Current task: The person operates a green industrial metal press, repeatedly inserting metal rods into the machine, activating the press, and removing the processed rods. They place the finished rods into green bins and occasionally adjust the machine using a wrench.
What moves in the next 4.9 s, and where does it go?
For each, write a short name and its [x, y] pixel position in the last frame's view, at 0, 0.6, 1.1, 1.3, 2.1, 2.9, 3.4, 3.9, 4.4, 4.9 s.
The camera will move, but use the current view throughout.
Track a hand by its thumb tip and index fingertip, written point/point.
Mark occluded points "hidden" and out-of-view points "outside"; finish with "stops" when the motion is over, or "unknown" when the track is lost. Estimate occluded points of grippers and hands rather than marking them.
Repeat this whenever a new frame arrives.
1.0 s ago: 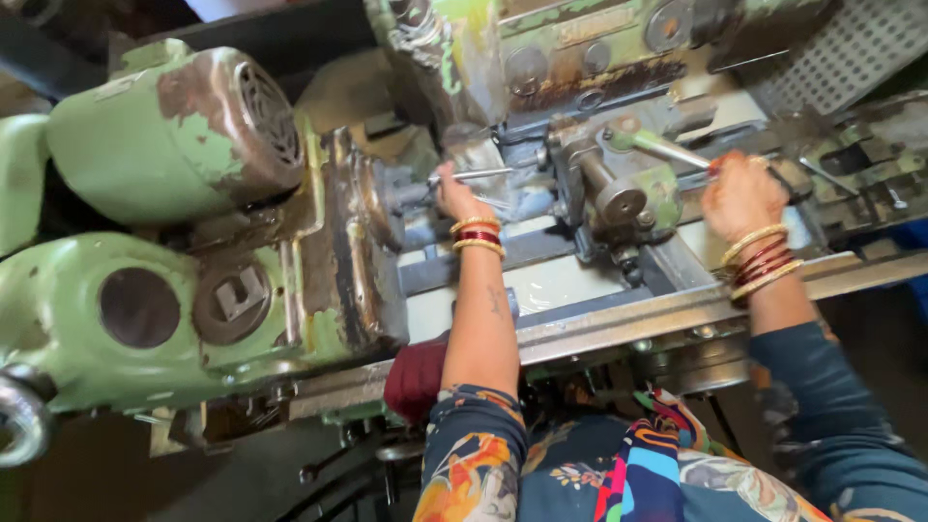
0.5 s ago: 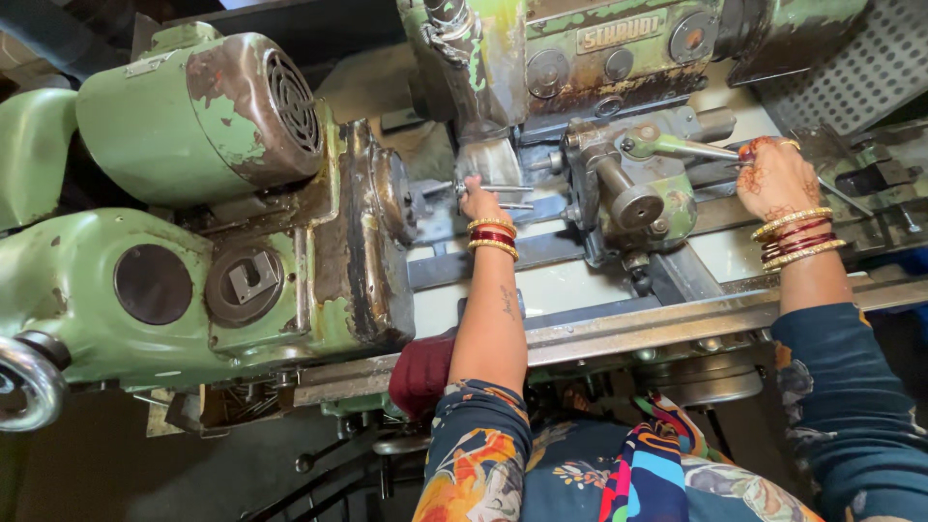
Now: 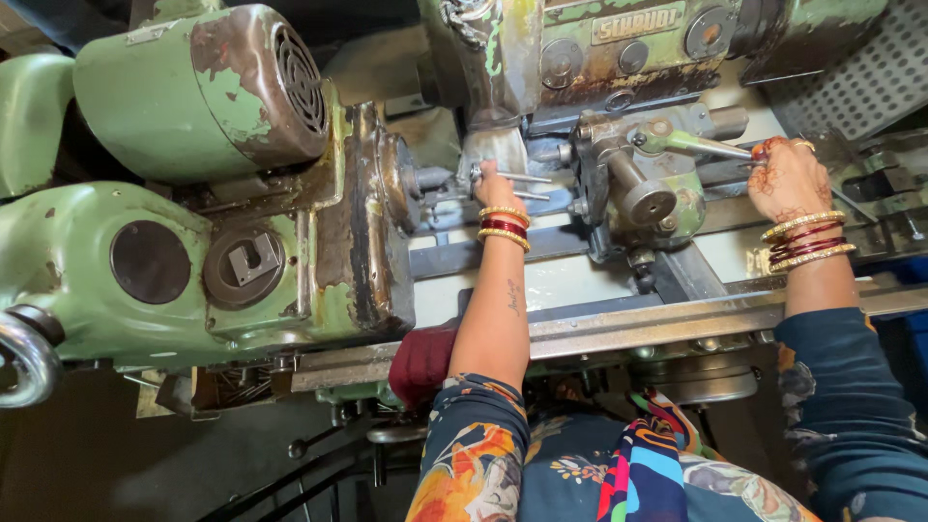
steel rod with clamp collar: [510, 177] [490, 192] [487, 175] [495, 168] [507, 157] [505, 158] [492, 156] [492, 156] [492, 156] hidden
steel rod with clamp collar: [526, 196] [507, 212] [504, 191] [504, 185] [502, 179] [498, 182] [501, 219] [508, 200] [299, 481] outside
tailstock lever with black knob: [705, 146] [702, 148] [702, 147] [702, 147] [718, 158] [721, 146] [746, 149] [746, 149] [746, 149] hidden
left hand: [486, 159]/[493, 164] [470, 170]/[480, 176] [458, 169]/[468, 165] [460, 163]/[473, 161] [460, 157]/[474, 154] [460, 160]/[475, 156] [507, 171]/[500, 179] [524, 216]/[492, 192] [312, 465]/[307, 466] outside
right hand: [761, 168]/[762, 155] [759, 169]/[762, 156] [758, 170]/[762, 156] [763, 166]/[758, 156] [749, 206]/[755, 186] [780, 177]/[777, 166] unknown

